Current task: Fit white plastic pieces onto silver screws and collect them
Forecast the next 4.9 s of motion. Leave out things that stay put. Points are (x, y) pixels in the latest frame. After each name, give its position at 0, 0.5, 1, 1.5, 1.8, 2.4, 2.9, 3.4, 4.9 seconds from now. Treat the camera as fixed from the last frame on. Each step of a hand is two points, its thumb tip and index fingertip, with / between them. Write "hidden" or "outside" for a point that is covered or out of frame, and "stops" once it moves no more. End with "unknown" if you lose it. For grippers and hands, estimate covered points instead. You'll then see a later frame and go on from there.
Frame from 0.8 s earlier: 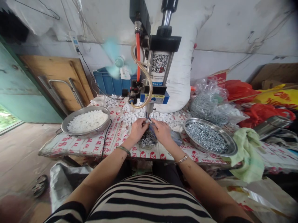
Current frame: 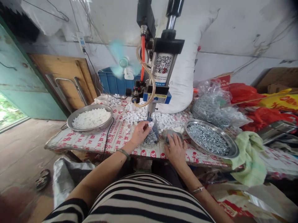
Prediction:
silver screw: hidden hidden hidden (195, 127) (158, 129) (151, 135) (159, 140) (158, 143) (147, 132)
left hand: (150, 127)/(150, 124) (148, 119)/(145, 124) (142, 130)/(143, 132) (147, 129)/(146, 127) (152, 134)/(151, 128) (150, 133)/(150, 129) (130, 119)/(129, 116) (131, 126)/(133, 126) (149, 136)/(149, 135)
right hand: (166, 143)/(168, 135) (148, 129)/(150, 119) (200, 137)/(201, 138) (193, 128)/(193, 127) (157, 130)/(158, 128) (152, 136)/(151, 136) (162, 141)/(161, 142) (161, 141)/(161, 142) (151, 137)/(147, 132)

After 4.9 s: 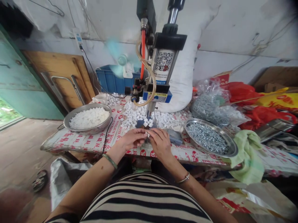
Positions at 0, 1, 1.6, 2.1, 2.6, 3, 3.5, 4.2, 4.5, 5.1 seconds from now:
white plastic piece: (148, 134) (148, 120) (150, 121) (154, 131) (149, 127) (149, 126) hidden hidden hidden hidden
silver screw: hidden hidden hidden hidden hidden hidden hidden hidden (163, 127) (153, 130)
cluster of joined white plastic pieces: (148, 123) hidden hidden (153, 127) (149, 126) (148, 123) stops
left hand: (149, 136)/(148, 135) (149, 122)/(149, 121) (148, 122)/(148, 123) (152, 128)/(152, 127) (146, 128)/(146, 129) (145, 123)/(145, 124) (142, 130)/(141, 133) (142, 130)/(143, 132) (145, 130)/(146, 131) (148, 135)/(150, 135)
right hand: (151, 137)/(147, 131) (152, 122)/(148, 119) (168, 145)/(169, 139) (163, 138)/(161, 131) (151, 128)/(150, 124) (151, 122)/(151, 118) (184, 126)/(183, 126) (202, 127)/(201, 126) (165, 128)/(164, 127) (154, 130)/(155, 130)

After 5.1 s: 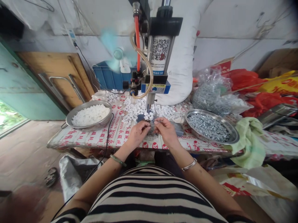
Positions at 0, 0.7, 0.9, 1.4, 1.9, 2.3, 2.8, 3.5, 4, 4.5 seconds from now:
white plastic piece: hidden hidden hidden hidden (144, 125) (145, 123) (150, 113) (148, 113) (150, 114) (150, 133)
silver screw: (154, 122) (150, 123) (150, 125) (150, 125) (146, 124) hidden hidden hidden hidden hidden
left hand: (149, 128)/(150, 128) (151, 127)/(151, 129) (150, 125)/(150, 130) (134, 120)/(135, 119) (145, 128)/(143, 117) (147, 127)/(144, 117) (146, 118)/(145, 114) (148, 116)/(149, 114) (149, 115)/(149, 114) (149, 133)/(150, 135)
right hand: (154, 122)/(155, 122) (152, 124)/(152, 124) (152, 127)/(150, 126) (152, 127)/(151, 126) (148, 125)/(145, 125) (150, 128)/(144, 123) (154, 114)/(150, 112) (150, 115)/(148, 112) (160, 122)/(157, 116) (153, 133)/(148, 129)

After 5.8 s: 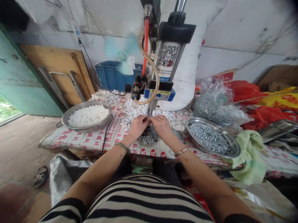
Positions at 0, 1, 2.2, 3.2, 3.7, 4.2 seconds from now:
left hand: (149, 121)/(150, 119) (150, 122)/(149, 119) (83, 174)/(81, 172) (130, 128)/(130, 128) unknown
right hand: (152, 121)/(149, 118) (169, 141)/(170, 135) (170, 141)/(170, 133) unknown

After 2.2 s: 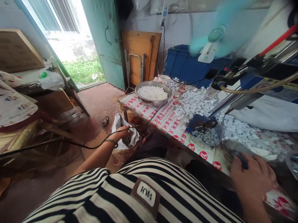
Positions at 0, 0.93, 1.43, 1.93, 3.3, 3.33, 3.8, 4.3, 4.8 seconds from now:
left hand: (133, 133)/(132, 131) (184, 119)/(183, 119) unknown

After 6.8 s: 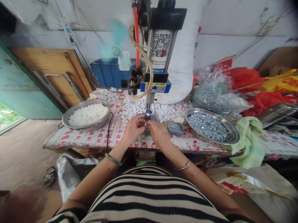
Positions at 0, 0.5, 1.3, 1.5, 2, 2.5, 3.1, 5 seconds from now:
white plastic piece: (146, 124) (152, 120) (154, 114) (150, 112) (148, 111) (149, 113) (149, 113) (148, 118)
left hand: (148, 127)/(145, 117) (146, 118)/(145, 115) (148, 117)/(151, 109) (148, 116)/(147, 107) (148, 115)/(149, 110) (149, 115)/(150, 112) (149, 115)/(149, 112) (142, 123)/(143, 125)
right hand: (151, 127)/(145, 124) (156, 121)/(151, 118) (157, 115)/(154, 112) (153, 113)/(150, 111) (150, 113)/(147, 111) (167, 124)/(166, 119) (173, 136)/(174, 130) unknown

